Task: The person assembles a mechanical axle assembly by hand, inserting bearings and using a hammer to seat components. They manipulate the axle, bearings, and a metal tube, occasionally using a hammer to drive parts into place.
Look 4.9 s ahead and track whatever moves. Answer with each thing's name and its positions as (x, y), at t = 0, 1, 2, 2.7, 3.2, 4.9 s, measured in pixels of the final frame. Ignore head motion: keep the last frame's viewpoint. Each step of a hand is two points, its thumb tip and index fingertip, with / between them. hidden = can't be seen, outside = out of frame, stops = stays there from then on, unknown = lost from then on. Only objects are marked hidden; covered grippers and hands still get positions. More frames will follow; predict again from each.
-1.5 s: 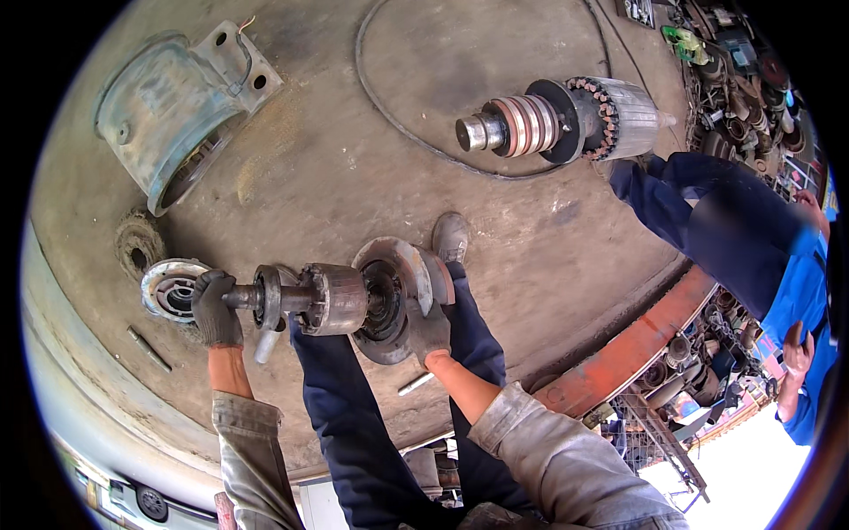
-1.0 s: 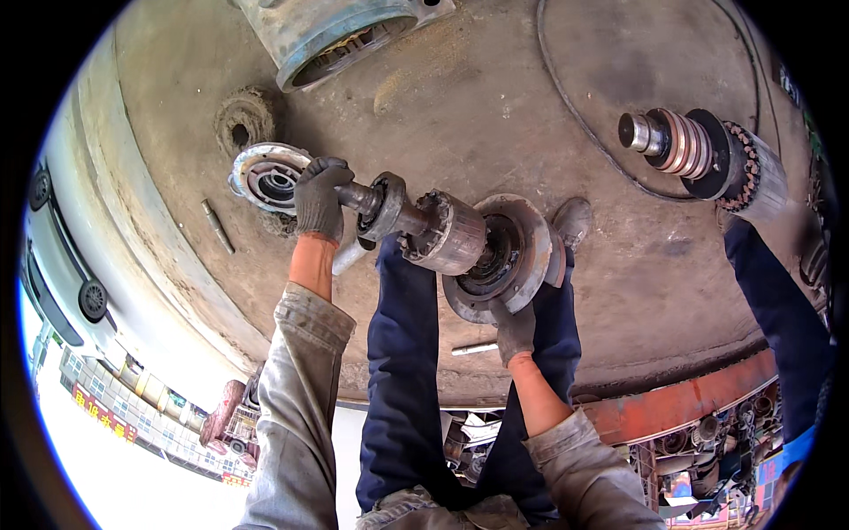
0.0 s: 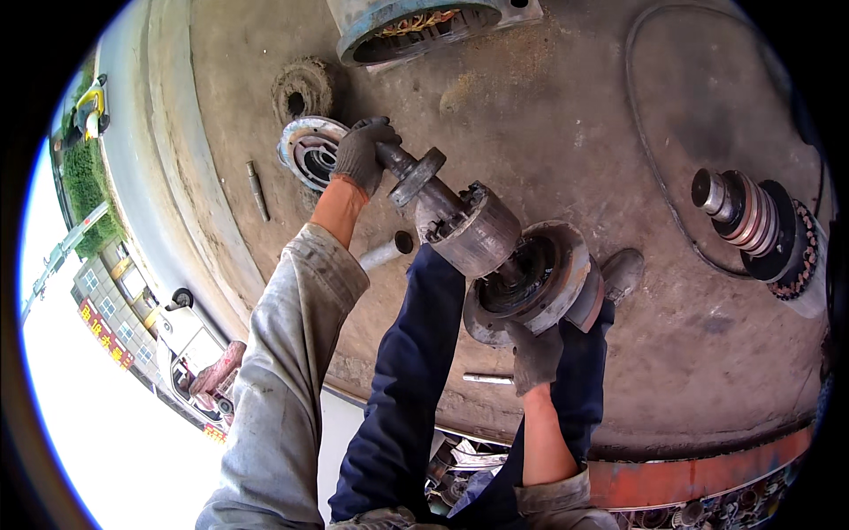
motor rotor shaft with bearing and round end cover: (479, 233) (483, 241) (512, 281) (521, 297) (519, 294) (527, 318)
left hand: (389, 129)/(387, 121) (403, 119)/(401, 114) (407, 193)/(401, 182) (400, 236)/(397, 227) (383, 235)/(378, 222) (403, 302)/(404, 292)
right hand: (510, 324)/(520, 309) (528, 324)/(534, 318) (584, 308)/(584, 316) (587, 317)/(592, 320) (586, 312)/(589, 322) (603, 311)/(608, 318)

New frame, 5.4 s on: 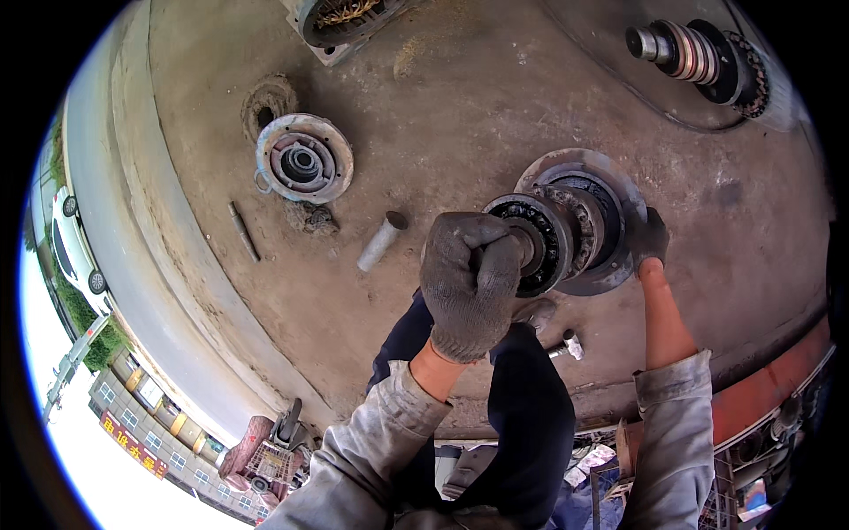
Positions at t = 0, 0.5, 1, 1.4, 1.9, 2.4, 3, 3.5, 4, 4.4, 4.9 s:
motor rotor shaft with bearing and round end cover: (573, 231) (595, 239) (611, 256) (542, 294) (500, 339) (568, 326) (564, 339) (548, 348) (548, 338) (553, 347) (559, 320)
left hand: (498, 244)/(500, 235) (630, 361)/(646, 338) (651, 361)/(661, 340) (600, 387)/(606, 347) (562, 395)/(563, 377) (522, 362)/(531, 345) (493, 365)/(514, 347) (480, 362)/(476, 347) (472, 382)/(473, 368) (479, 381)/(482, 369) (460, 360)/(462, 347)
right hand: (630, 204)/(639, 212) (632, 221)/(636, 221) (677, 295)/(676, 277) (616, 401)/(649, 358) (622, 404)/(646, 383) (642, 348)/(661, 327) (648, 359)/(666, 345) (616, 351)/(638, 339) (627, 349)/(642, 332) (633, 369)/(651, 348) (658, 341)/(672, 322)

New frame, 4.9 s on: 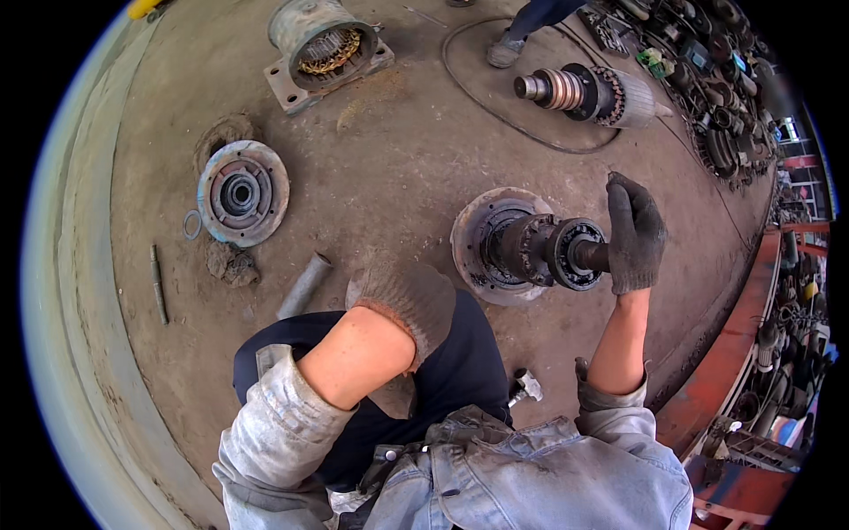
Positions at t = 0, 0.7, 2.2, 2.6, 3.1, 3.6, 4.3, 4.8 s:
motor rotor shaft with bearing and round end cover: (529, 248) (539, 254) (529, 263) (528, 263) (537, 283) (532, 282) (547, 261) (542, 260)
left hand: (428, 338)/(429, 324) (496, 303)/(528, 249) (480, 389)/(494, 375) (475, 391)/(488, 375) (484, 390)/(495, 373) (484, 387)/(493, 369) (470, 378)/(479, 360) (476, 375)/(488, 354)
right hand: (621, 197)/(622, 187) (612, 195)/(619, 186) (616, 207)/(622, 197) (611, 208)/(616, 197) (624, 222)/(627, 208) (624, 218)/(625, 204) (633, 211)/(635, 200) (621, 207)/(624, 198)

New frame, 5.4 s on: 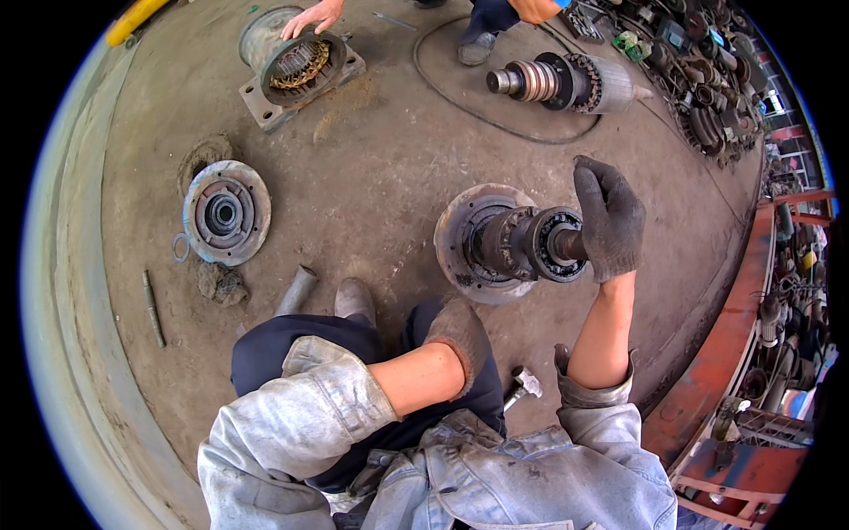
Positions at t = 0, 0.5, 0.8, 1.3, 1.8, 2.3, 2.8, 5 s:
motor rotor shaft with bearing and round end cover: (511, 242) (516, 243) (514, 245) (517, 242) (510, 246) (494, 253) (485, 247) (522, 285)
left hand: (445, 379)/(455, 354) (442, 382)/(455, 349) (442, 378)/(453, 350) (449, 362)/(452, 349) (447, 371)/(451, 354) (415, 384)/(405, 377) (347, 280)/(355, 283) (535, 300)/(556, 269)
right hand: (581, 173)/(584, 164) (589, 175)/(590, 166) (587, 176)/(590, 166) (591, 175)/(589, 166) (589, 178)/(583, 168) (580, 195)/(575, 182) (564, 232)/(568, 193) (642, 238)/(638, 221)

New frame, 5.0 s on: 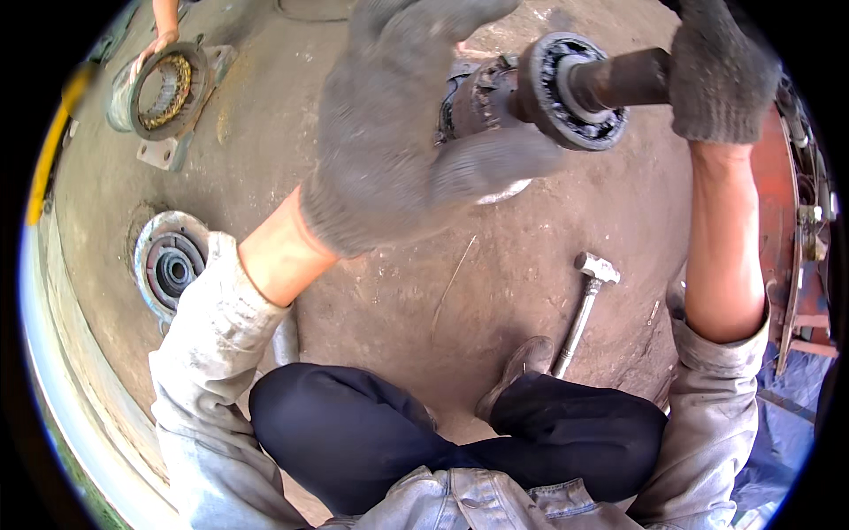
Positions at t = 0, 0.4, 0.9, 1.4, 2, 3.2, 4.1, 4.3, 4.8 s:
motor rotor shaft with bearing and round end cover: (484, 106) (570, 79) (535, 71) (511, 65) (516, 64) (499, 61) (515, 61) (503, 66) (499, 69)
left hand: (522, 105)/(513, 15) outside outside outside outside outside unknown

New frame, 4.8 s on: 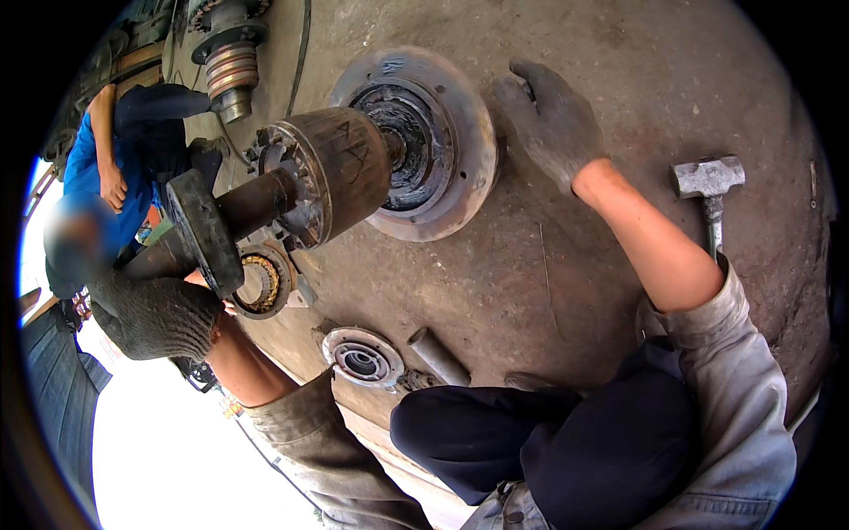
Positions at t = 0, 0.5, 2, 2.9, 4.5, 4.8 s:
motor rotor shaft with bearing and round end cover: (332, 174) (318, 189) (316, 184) (315, 184) (313, 214) (322, 225)
left hand: (124, 254)/(103, 257) (119, 271)/(92, 279) (120, 276)/(110, 276) (116, 261)/(96, 271) (121, 275)/(100, 277) (191, 276)/(172, 271)
right hand: (505, 84)/(520, 71) (439, 92)/(453, 93) (430, 80)/(437, 85) (433, 88)/(444, 86) (450, 159)/(466, 143) (458, 172)/(479, 132)

